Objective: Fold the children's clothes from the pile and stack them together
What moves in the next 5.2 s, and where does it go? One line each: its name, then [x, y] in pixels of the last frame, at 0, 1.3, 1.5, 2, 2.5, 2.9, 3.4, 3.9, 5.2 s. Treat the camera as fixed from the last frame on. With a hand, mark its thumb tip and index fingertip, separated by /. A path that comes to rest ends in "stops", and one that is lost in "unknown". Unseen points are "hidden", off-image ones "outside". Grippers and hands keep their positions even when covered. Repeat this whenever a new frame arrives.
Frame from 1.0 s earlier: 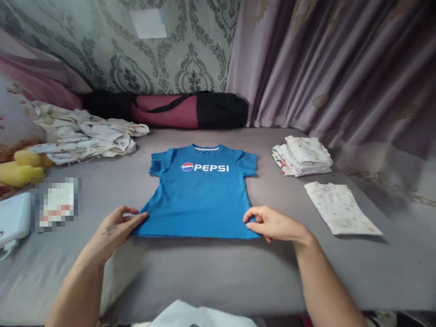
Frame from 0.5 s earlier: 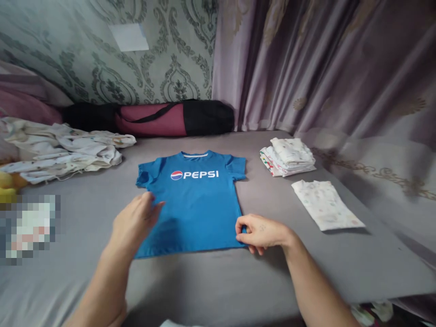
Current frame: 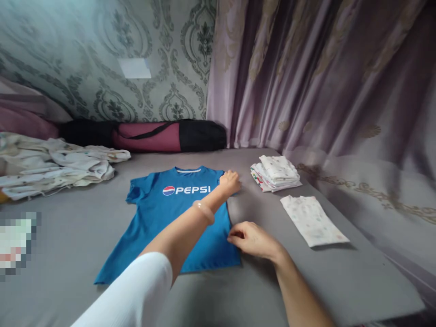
blue Pepsi T-shirt: [183, 216] [178, 219] [176, 219] [174, 219] [172, 217] [174, 220] [172, 220] [172, 218] [166, 219]
left hand: [240, 183]/[236, 180] [200, 170]/[200, 168] [197, 172]/[196, 172] [197, 173]/[193, 172] [194, 175]/[195, 169] [196, 178]/[197, 168] [194, 180]/[197, 168] [209, 198]/[210, 194] [190, 270]/[192, 278]
right hand: [229, 239]/[230, 243] [230, 247]/[219, 245] [225, 250]/[208, 241] [216, 257]/[197, 248] [207, 258]/[194, 255] [208, 233]/[206, 214] [203, 241]/[203, 221] [216, 191]/[209, 189] [209, 255]/[220, 264]

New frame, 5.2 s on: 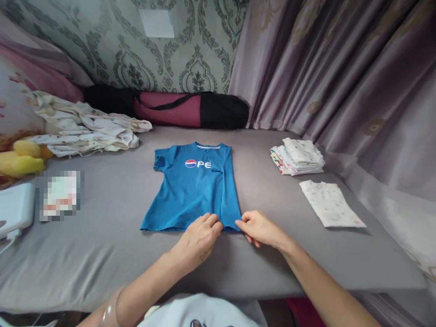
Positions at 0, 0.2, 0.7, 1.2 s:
left hand: [219, 231]/[219, 238] [210, 219]/[211, 224] [156, 203]/[151, 210] [156, 202]/[153, 203]
right hand: [234, 222]/[243, 230] [238, 217]/[245, 225] [240, 226]/[227, 226] [232, 230]/[231, 225]

